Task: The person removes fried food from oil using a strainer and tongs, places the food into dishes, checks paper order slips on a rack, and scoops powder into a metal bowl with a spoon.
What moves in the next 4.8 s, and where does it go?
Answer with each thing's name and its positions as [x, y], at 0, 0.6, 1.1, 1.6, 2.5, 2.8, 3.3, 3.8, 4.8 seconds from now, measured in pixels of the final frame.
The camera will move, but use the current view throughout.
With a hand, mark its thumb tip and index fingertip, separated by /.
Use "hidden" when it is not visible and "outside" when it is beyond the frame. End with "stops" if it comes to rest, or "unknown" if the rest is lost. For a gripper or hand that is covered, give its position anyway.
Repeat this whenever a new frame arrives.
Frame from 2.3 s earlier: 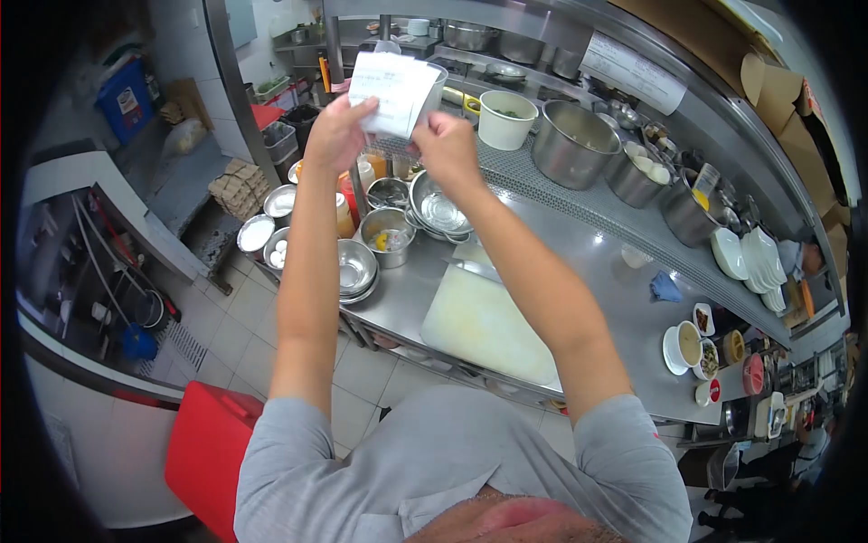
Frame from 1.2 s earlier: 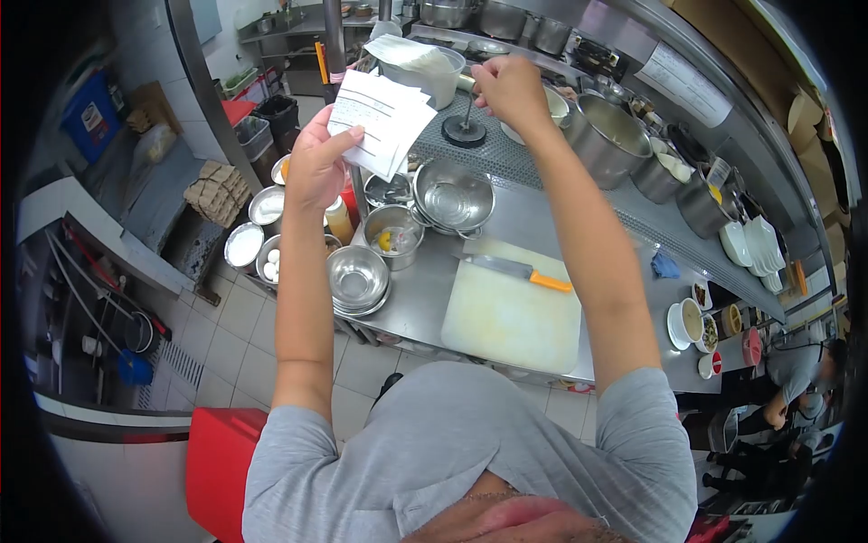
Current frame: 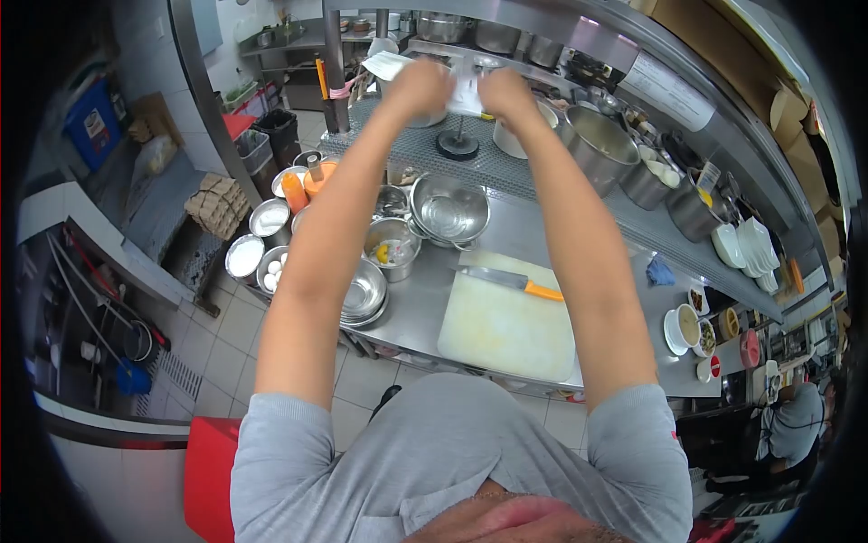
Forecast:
bunch of white paper order slips: [464, 90] [454, 128] [457, 102] [466, 109] stops
single white paper order slip: [647, 80] [647, 80] [647, 80] [647, 80] [506, 37] [402, 24] [409, 7] [406, 6] hidden
single white paper order slip: [692, 109] [692, 109] [692, 109] [692, 109] [630, 88] [511, 42] [491, 10] [463, 21] hidden
left hand: [453, 85]/[437, 86] [448, 113]/[440, 126] [450, 104]/[433, 120] [516, 71]/[506, 60] [476, 55]/[481, 65] [378, 45]/[387, 55] [383, 17]/[393, 27] [373, 17]/[387, 26] [434, 177]/[452, 178]
right hand: [484, 92]/[488, 92] [470, 86]/[477, 97] [481, 72]/[482, 76] [522, 99]/[531, 94] [627, 119]/[626, 119] [523, 72]/[521, 74] [506, 23]/[509, 25] [476, 44]/[474, 49] [503, 325]/[500, 330]

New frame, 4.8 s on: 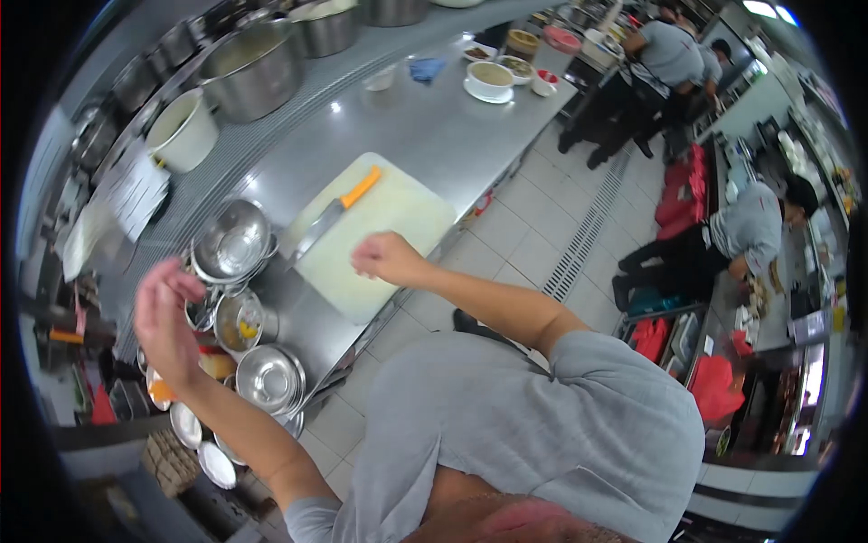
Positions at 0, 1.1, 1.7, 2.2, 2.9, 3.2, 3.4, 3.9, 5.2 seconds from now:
left hand: [162, 285]/[173, 261] [588, 244]/[586, 241] [570, 187]/[569, 189] [578, 164]/[579, 166] [651, 156]/[650, 155] [647, 148]/[646, 147] [644, 134]/[642, 134] [643, 126]/[642, 126] [656, 160]/[651, 153]
right hand: [356, 262]/[360, 266] [566, 316]/[567, 323] [583, 323]/[586, 328] [582, 282]/[582, 286] [631, 256]/[632, 259] [623, 258]/[622, 265] [627, 254]/[628, 262] [635, 227]/[633, 230] [648, 206]/[649, 207]

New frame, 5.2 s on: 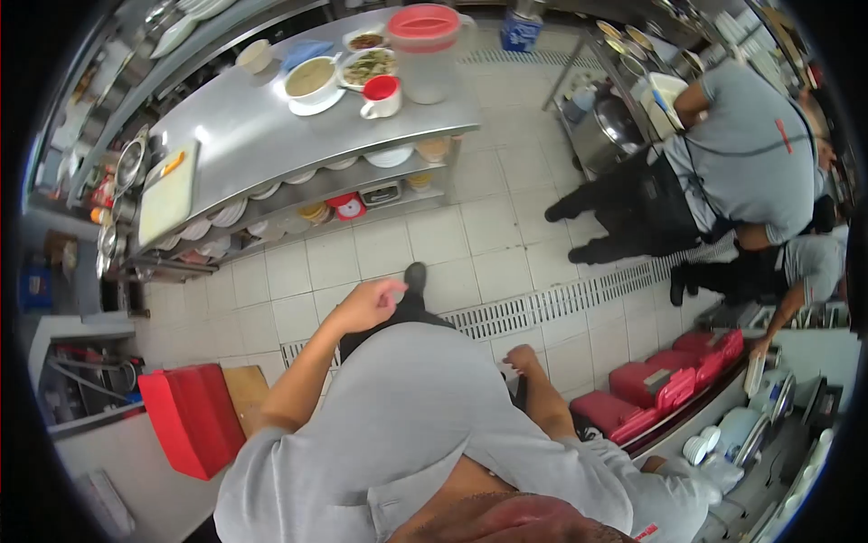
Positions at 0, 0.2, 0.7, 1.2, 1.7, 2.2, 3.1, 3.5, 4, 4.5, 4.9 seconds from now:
stack of small steel bowls: [107, 242] [107, 242] [107, 242] [107, 242] [107, 242] [111, 241] [114, 239] [101, 225] [106, 219] [106, 220] [110, 235]
single steel mixing bowl: hidden hidden hidden hidden hidden hidden hidden [112, 245] [114, 241] [103, 245] [91, 305]
left hand: [394, 309]/[405, 291] [327, 351]/[329, 331] [199, 412]/[198, 401] [121, 363]/[126, 359] [92, 295]/[99, 293] [105, 250]/[110, 247] [115, 246]/[116, 245] [103, 240]/[106, 244] [107, 243]/[107, 239] [97, 247]/[100, 243] [97, 309]/[98, 306]
right hand: [507, 361]/[511, 362] [511, 328]/[511, 329] [278, 317]/[282, 315] [121, 276]/[127, 279] [115, 236]/[120, 227] [113, 231]/[117, 225] [107, 230]/[112, 226] [102, 219]/[105, 215] [108, 220]/[110, 216] [107, 222]/[109, 217] [110, 235]/[111, 230]

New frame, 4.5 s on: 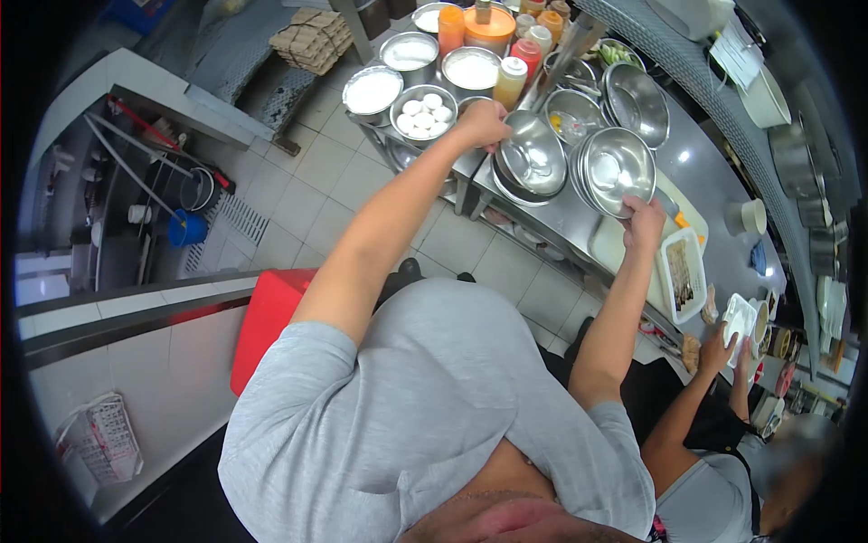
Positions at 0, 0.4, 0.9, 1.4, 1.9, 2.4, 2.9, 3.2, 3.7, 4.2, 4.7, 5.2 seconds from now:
stack of small steel bowls: [617, 171] [546, 152] [533, 162] [526, 152] stops
single steel mixing bowl: [529, 155] [287, 144] [237, 134] [294, 49] [330, 21] [350, 11] [363, 22] [378, 24] [414, 51] [417, 52] [403, 45] [404, 45]
white spoon: [411, 57] [411, 57] [411, 57] [411, 57] [403, 50] [403, 53] [470, 78] [466, 86] [473, 76] [417, 48] [475, 69] [470, 76]
left hand: [507, 134]/[508, 129] [300, 163]/[308, 159] [234, 157]/[241, 154] [274, 59]/[281, 55] [310, 16]/[320, 15] [334, 0]/outside [349, 8]/[362, 8] [362, 9]/[377, 9] [398, 29]/[413, 31] [399, 28]/[417, 30] [387, 25]/[404, 24] [388, 24]/[404, 25]
right hand: [628, 194]/[634, 192] [564, 168]/[574, 166] [551, 162]/[580, 170] [399, 46]/[402, 41] [403, 45]/[406, 45] [383, 53]/[387, 60] [456, 75]/[459, 81] [462, 77]/[462, 84] [463, 74]/[459, 78] [398, 48]/[401, 46] [465, 66]/[467, 74] [464, 75]/[461, 79]

